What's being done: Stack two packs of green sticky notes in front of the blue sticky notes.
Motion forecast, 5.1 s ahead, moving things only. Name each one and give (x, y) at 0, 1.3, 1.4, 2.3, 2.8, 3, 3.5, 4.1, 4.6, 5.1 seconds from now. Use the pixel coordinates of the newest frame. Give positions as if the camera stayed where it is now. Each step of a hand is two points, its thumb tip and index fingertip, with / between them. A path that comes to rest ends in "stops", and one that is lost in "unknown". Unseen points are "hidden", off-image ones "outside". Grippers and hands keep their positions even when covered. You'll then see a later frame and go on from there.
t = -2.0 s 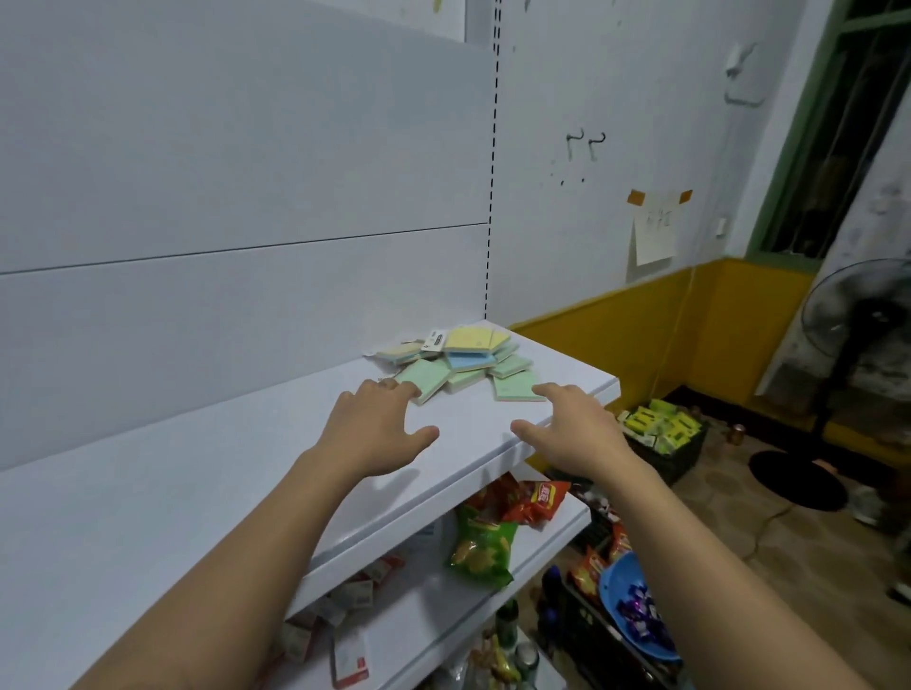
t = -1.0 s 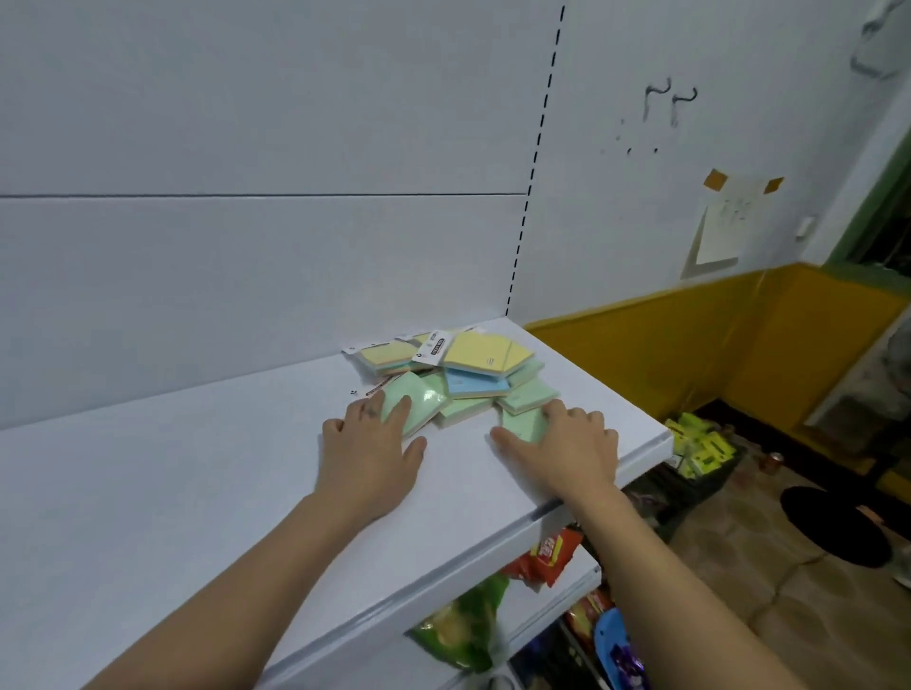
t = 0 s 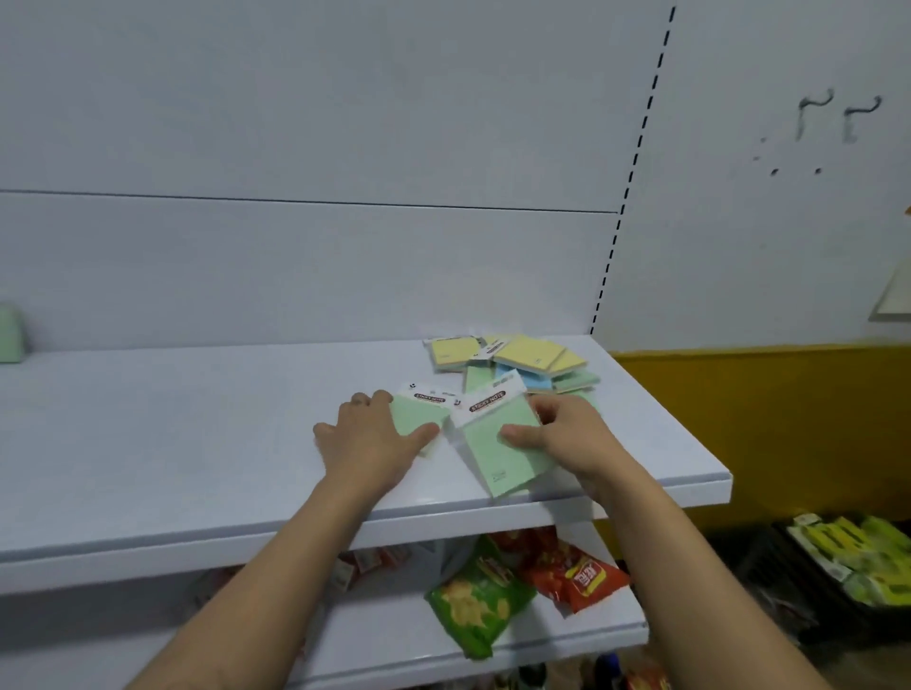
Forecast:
green sticky note pack: (420, 411) (185, 354) (133, 355) outside outside outside outside outside outside outside
green sticky note pack: (501, 435) (333, 329) (295, 325) outside outside outside outside outside hidden hidden
left hand: (431, 421)/(388, 401) (163, 372)/(133, 372) (107, 377)/(74, 373) outside outside outside outside outside outside outside
right hand: (501, 433)/(505, 422) (349, 347)/(350, 336) (316, 342)/(312, 328) outside outside outside outside outside (24, 330)/(11, 316) (12, 334)/(3, 323)

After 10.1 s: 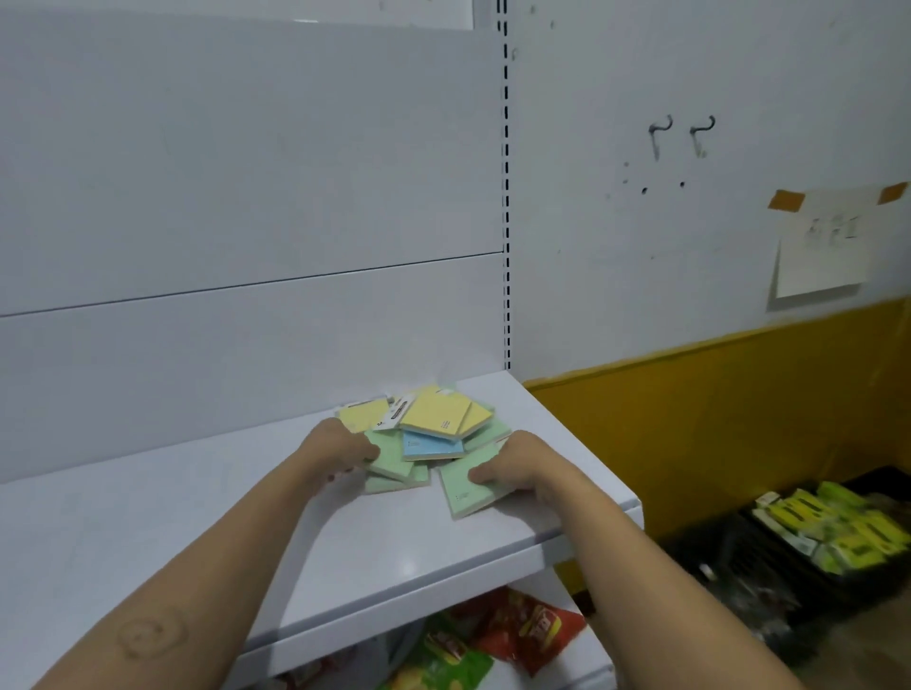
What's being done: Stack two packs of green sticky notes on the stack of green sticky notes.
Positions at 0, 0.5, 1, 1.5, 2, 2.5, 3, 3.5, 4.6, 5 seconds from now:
green sticky note pack: (389, 454) (350, 385) (302, 351) (120, 408) outside outside outside outside outside outside
green sticky note pack: (473, 481) (502, 411) (421, 351) (265, 384) outside outside outside outside outside hidden
left hand: (373, 457)/(358, 455) (332, 394)/(323, 387) (284, 376)/(266, 375) (89, 448)/(64, 440) outside outside outside outside outside outside
right hand: (471, 474)/(491, 467) (513, 399)/(521, 406) (439, 361)/(447, 357) (292, 400)/(299, 392) outside outside outside outside outside outside

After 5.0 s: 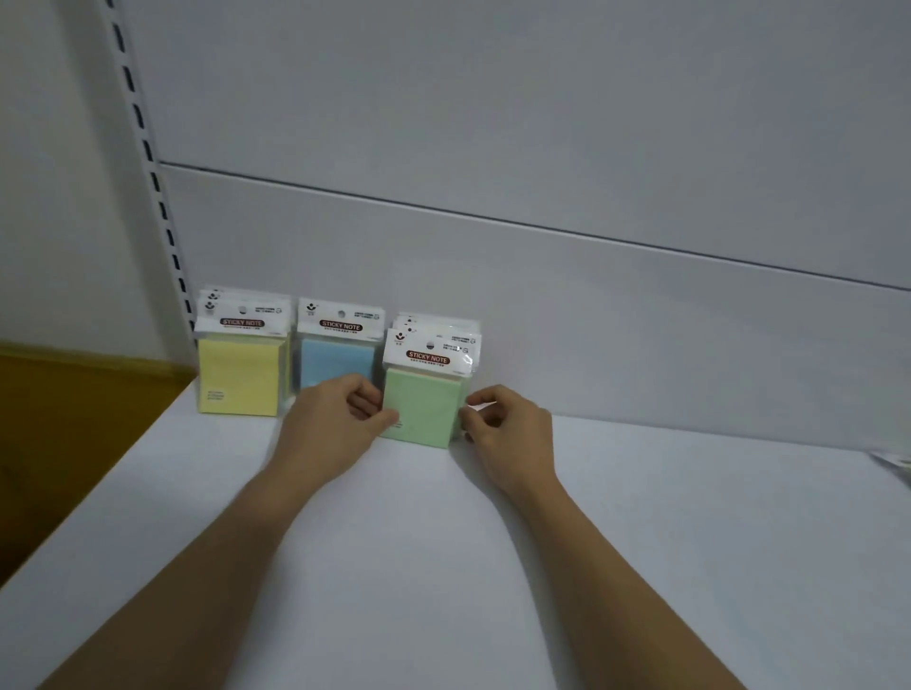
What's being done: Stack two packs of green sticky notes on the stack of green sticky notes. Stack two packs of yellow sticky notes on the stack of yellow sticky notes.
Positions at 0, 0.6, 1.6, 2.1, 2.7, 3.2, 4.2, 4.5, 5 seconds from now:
left hand: (397, 416)/(380, 408) (400, 415)/(377, 415) (604, 335)/(578, 232) (868, 474)/(839, 372) outside outside outside outside outside
right hand: (470, 413)/(465, 411) (449, 423)/(463, 405) (666, 347)/(730, 261) outside outside unknown

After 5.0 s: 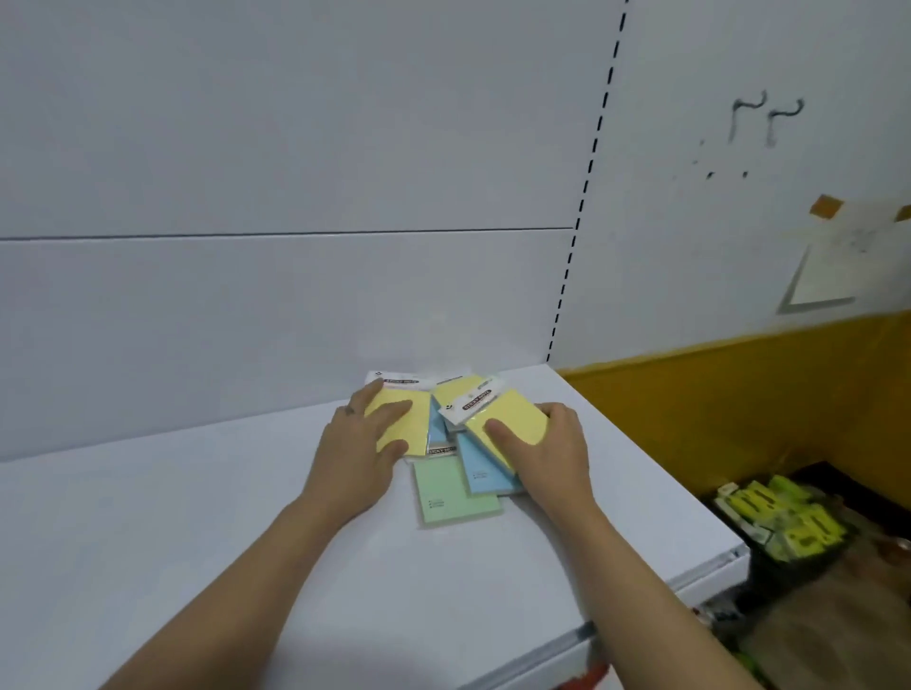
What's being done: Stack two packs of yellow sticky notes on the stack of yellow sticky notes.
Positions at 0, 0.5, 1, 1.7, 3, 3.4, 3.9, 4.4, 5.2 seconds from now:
yellow sticky note pack: (403, 417) (362, 434) (365, 431) (250, 399) hidden hidden hidden outside outside
yellow sticky note pack: (503, 421) (512, 422) (492, 414) (422, 372) hidden outside outside outside outside
left hand: (403, 444)/(407, 400) (374, 472)/(302, 406) (364, 458)/(352, 444) (221, 432)/(216, 423) unknown
right hand: (491, 422)/(527, 411) (518, 427)/(545, 417) (499, 434)/(514, 442) (430, 401)/(440, 402) unknown

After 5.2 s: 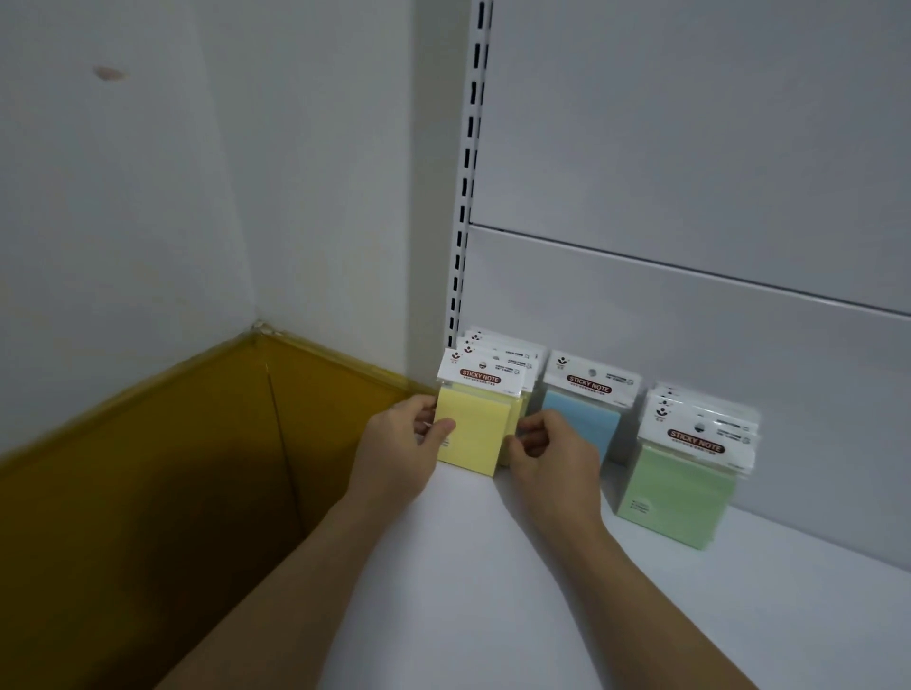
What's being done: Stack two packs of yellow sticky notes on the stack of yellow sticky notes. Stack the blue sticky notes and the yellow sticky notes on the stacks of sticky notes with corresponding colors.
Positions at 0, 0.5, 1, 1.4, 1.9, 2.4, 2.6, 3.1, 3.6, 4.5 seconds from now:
yellow sticky note pack: (474, 415) (475, 417) (458, 431) (458, 431) hidden hidden hidden hidden hidden hidden
left hand: (448, 418)/(445, 406) (458, 417)/(448, 415) (503, 371)/(487, 330) (780, 471)/(762, 379) outside unknown
right hand: (514, 439)/(517, 432) (516, 445)/(515, 433) (601, 391)/(642, 333) (879, 483)/outside unknown

